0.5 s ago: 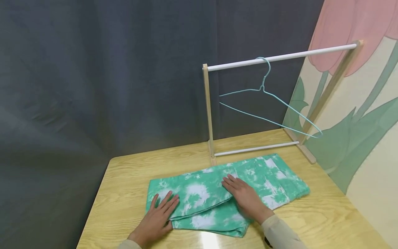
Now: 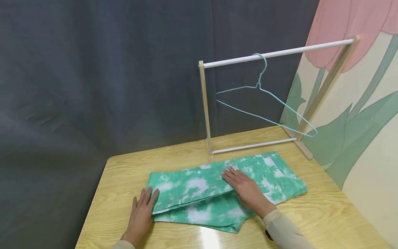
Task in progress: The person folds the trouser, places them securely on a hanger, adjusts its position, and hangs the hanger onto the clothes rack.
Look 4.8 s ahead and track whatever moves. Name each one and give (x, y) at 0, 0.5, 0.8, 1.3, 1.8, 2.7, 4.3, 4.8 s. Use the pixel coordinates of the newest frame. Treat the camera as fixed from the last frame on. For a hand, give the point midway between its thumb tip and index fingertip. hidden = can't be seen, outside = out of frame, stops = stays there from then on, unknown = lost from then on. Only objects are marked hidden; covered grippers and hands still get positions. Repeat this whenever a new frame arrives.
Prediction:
left hand: (157, 201) (151, 205) (156, 199) (154, 193) (160, 195) (174, 200) (191, 178) (184, 178)
right hand: (234, 180) (240, 186) (246, 184) (256, 190) (256, 191) (284, 185) (252, 185) (257, 178)

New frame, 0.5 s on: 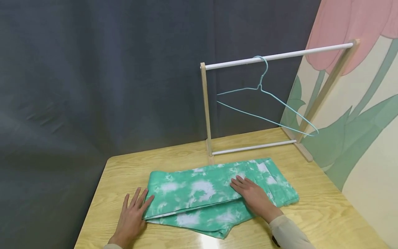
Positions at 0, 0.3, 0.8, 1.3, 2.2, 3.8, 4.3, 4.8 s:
left hand: (151, 205) (156, 200) (154, 194) (160, 196) (174, 200) (191, 179) (184, 179) (189, 182)
right hand: (240, 187) (247, 185) (256, 191) (256, 192) (284, 186) (252, 186) (257, 179) (249, 177)

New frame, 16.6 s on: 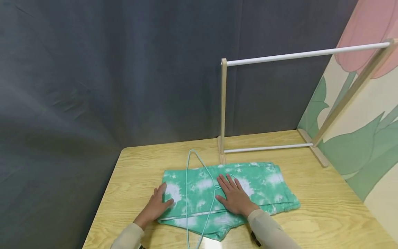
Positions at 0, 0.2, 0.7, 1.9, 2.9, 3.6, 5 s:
green tie-dye trousers: (225, 198) (225, 198) (224, 198) (235, 196) (235, 195) (236, 195) (238, 194)
light blue wire hanger: (214, 188) (214, 188) (214, 188) (214, 188) (214, 188) (214, 188) (175, 177)
left hand: (173, 190) (170, 187) (177, 187) (211, 186) (213, 197) (220, 197) (184, 181)
right hand: (222, 187) (226, 186) (230, 184) (234, 185) (238, 182) (236, 181) (217, 179)

